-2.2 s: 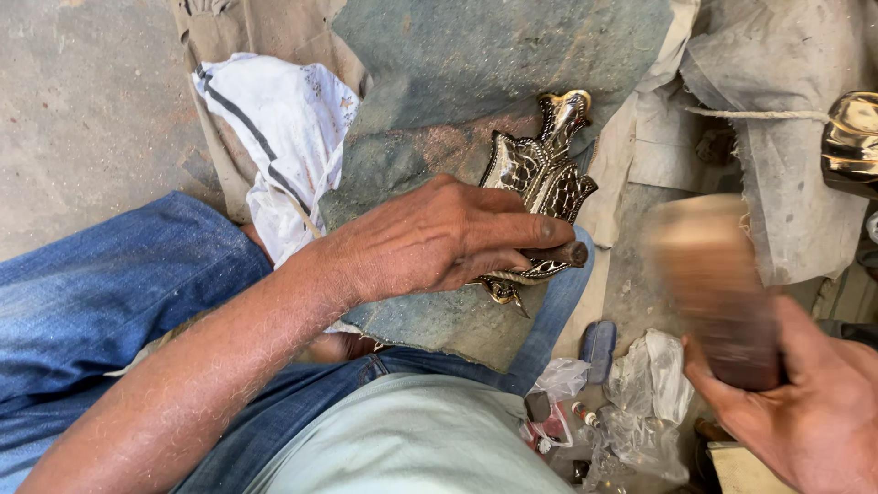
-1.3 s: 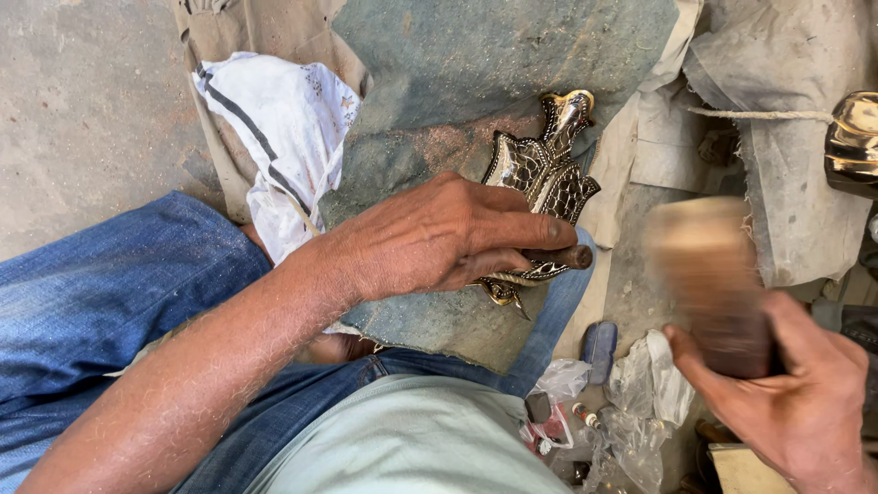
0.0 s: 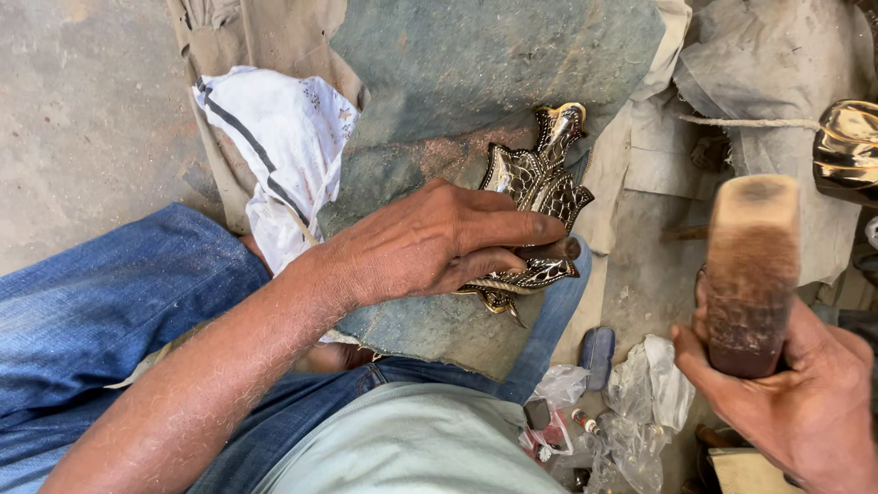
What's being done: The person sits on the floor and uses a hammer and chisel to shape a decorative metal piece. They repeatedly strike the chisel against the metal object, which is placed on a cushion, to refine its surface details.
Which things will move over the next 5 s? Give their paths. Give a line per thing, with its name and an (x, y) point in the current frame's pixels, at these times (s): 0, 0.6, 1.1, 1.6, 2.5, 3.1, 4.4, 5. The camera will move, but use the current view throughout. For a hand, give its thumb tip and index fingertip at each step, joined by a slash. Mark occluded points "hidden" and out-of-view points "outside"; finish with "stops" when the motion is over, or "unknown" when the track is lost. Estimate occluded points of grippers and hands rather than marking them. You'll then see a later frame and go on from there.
wooden mallet stick: (750, 279) (717, 275) (720, 272) (695, 283) (737, 252) (754, 245) (673, 261) (674, 254)
dark metal chisel: (545, 250) (546, 247) (547, 241) (548, 234) (544, 234) (546, 225) (544, 220) (542, 218)
left hand: (525, 273)/(570, 230) (526, 273)/(566, 223) (528, 267)/(567, 218) (530, 264)/(565, 216) (525, 263)/(561, 208) (533, 255)/(567, 198) (528, 250)/(570, 191) (523, 247)/(564, 188)
right hand: (690, 351)/(712, 307) (679, 339)/(705, 307) (680, 341)/(695, 304) (682, 334)/(706, 307) (686, 334)/(708, 297) (676, 325)/(701, 294) (679, 324)/(691, 280) (671, 319)/(692, 293)

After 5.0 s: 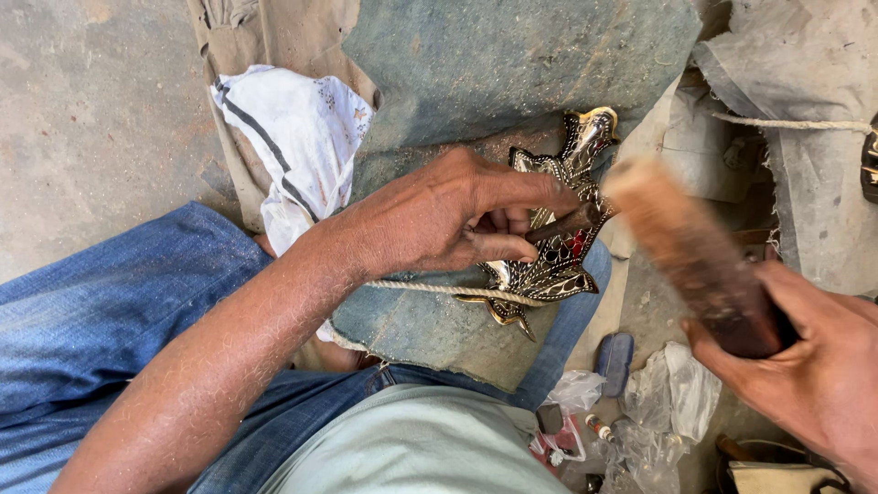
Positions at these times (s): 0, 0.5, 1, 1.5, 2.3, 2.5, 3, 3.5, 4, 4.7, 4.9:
wooden mallet stick: (697, 263) (757, 233) (706, 253) (720, 243) (700, 260) (699, 262) (739, 219) (691, 247) (706, 220) (749, 211) (761, 211)
dark metal chisel: (558, 226) (559, 225) (557, 222) (558, 219) (558, 213) (559, 211) (548, 213) (551, 206) stops
left hand: (538, 256)/(582, 195) (538, 257)/(580, 191) (534, 254)/(576, 192) (534, 256)/(579, 182) stops
right hand: (692, 332)/(715, 305) (697, 327)/(712, 294) (699, 336)/(717, 311) (698, 324)/(715, 291) (704, 319)/(715, 296) (696, 321)/(709, 293) (697, 314)/(711, 294) (688, 312)/(715, 283) (688, 315)/(708, 280) (704, 295)/(714, 278) (689, 296)/(702, 274)

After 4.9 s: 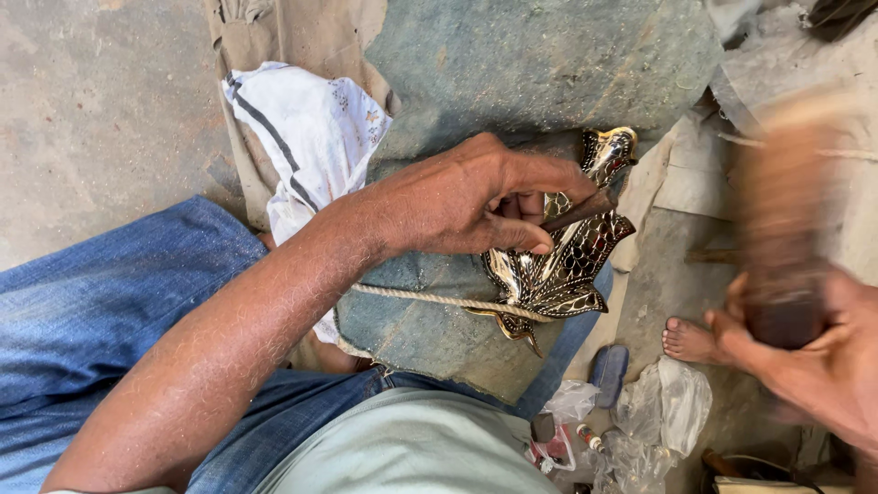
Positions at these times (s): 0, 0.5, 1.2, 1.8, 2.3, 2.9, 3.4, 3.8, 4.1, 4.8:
wooden mallet stick: (786, 233) (708, 249) (814, 228) (787, 227) (832, 309) (562, 407) hidden hidden hidden hidden
dark metal chisel: (576, 213) (577, 211) (576, 210) (570, 211) (569, 211) (406, 277) (437, 333) (452, 384) (435, 262) (285, 228)
engraved brass figurine: (567, 237) (567, 237) (567, 237) (567, 237) (567, 237) (567, 237) (560, 254) (520, 251) (529, 266) (536, 260)
thin beige rope: (446, 301) (446, 301) (446, 301) (446, 301) (446, 301) (446, 301) (500, 321) (525, 373) (544, 314) (515, 314)
left hand: (554, 250)/(608, 188) (550, 252)/(606, 188) (551, 249)/(607, 192) (546, 248)/(601, 198) (550, 248)/(601, 193) (407, 299)/(424, 283) (430, 329)/(453, 297) (463, 383)/(468, 346) (439, 262)/(442, 244) (277, 231)/(318, 207)
right hand: (704, 314)/(719, 292) (697, 323)/(716, 292) (712, 313)/(730, 278) (714, 323)/(731, 293) (748, 302)/(761, 288) (535, 346)/(550, 309) (566, 300)/(588, 253) (559, 276)/(564, 236) (546, 281)/(554, 247) (528, 293)/(536, 278)

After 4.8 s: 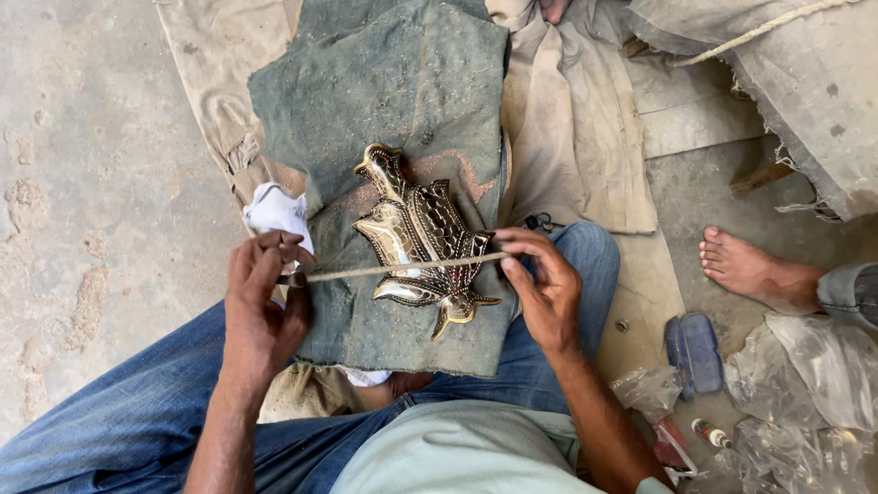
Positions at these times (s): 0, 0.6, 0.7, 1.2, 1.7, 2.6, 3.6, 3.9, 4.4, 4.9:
wooden mallet stick: hidden hidden hidden hidden (645, 352) (688, 318) (644, 305) (639, 317) (569, 345) (675, 299)
dark metal chisel: (291, 279) (321, 293) (342, 251) (363, 242) (385, 254) (459, 250) (469, 280) (476, 288) (473, 315) (457, 262)
thin beige rope: (405, 266) (407, 275) (413, 275) (285, 286) stops
left hand: (290, 283)/(303, 258) (353, 294)/(351, 269) (379, 272)/(380, 254) (382, 271)/(373, 246) (399, 283)/(396, 248) (450, 279)/(467, 233) (447, 298)/(481, 256) (430, 282)/(487, 264) (444, 299)/(485, 298) (440, 288)/(459, 244)
right hand: (504, 267)/(501, 252) (481, 257)/(479, 245) (475, 263)/(475, 245) (518, 287)/(502, 271) (635, 345)/(651, 316) (592, 370)/(605, 341) (598, 353)/(625, 332) (586, 358)/(606, 335) (547, 355)/(565, 362) (589, 359)/(614, 306)

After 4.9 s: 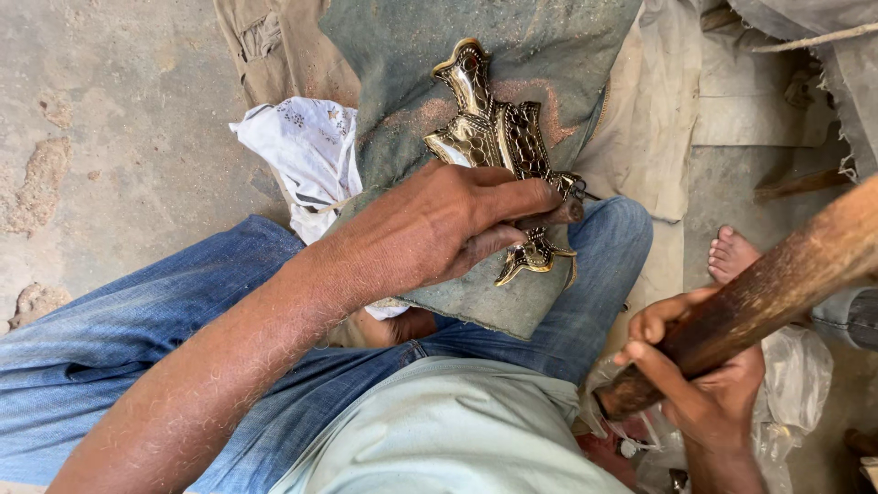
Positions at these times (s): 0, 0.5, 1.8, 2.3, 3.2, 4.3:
wooden mallet stick: (755, 299) (684, 270) (718, 252) (681, 248) (780, 255) (685, 295)
dark metal chisel: (549, 217) (551, 229) (548, 234) (550, 227) (541, 233) (555, 243)
left hand: (521, 243)/(557, 196) (525, 252)/(560, 205) (523, 250)/(564, 208) (523, 251)/(558, 206) (511, 251)/(558, 219) (511, 245)/(570, 226)
right hand: (638, 345)/(679, 295) (700, 288)/(733, 266) (695, 270)/(708, 257) (707, 274)/(714, 250) (676, 332)/(731, 269) (645, 339)/(695, 286)

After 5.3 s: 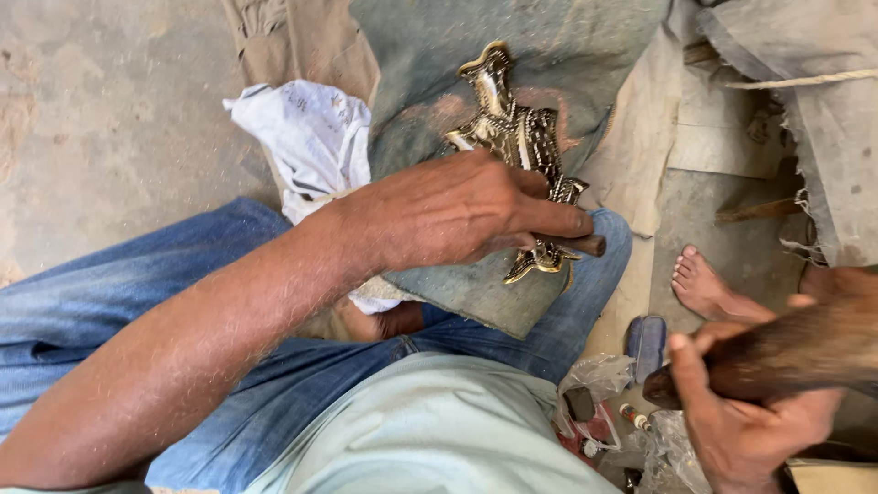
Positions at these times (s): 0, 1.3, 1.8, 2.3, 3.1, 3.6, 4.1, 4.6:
wooden mallet stick: (782, 354) (653, 302) (721, 306) (652, 304) (693, 301) (764, 298) (635, 297) (673, 300)
dark metal chisel: (572, 243) (557, 241) (555, 246) (555, 243) (550, 239) (551, 235) (547, 239) (539, 243)
left hand: (532, 250)/(590, 228) (526, 257)/(580, 226) (525, 259)/(575, 228) (521, 258)/(574, 225) (515, 254)/(571, 222) (513, 255)/(566, 220) (511, 256)/(566, 224) (507, 255)/(562, 229)
right hand: (669, 326)/(750, 295) (639, 344)/(710, 284) (637, 345)/(703, 289) (633, 340)/(703, 280) (641, 334)/(688, 298) (641, 326)/(678, 311) (626, 341)/(672, 298) (622, 328)/(667, 301)

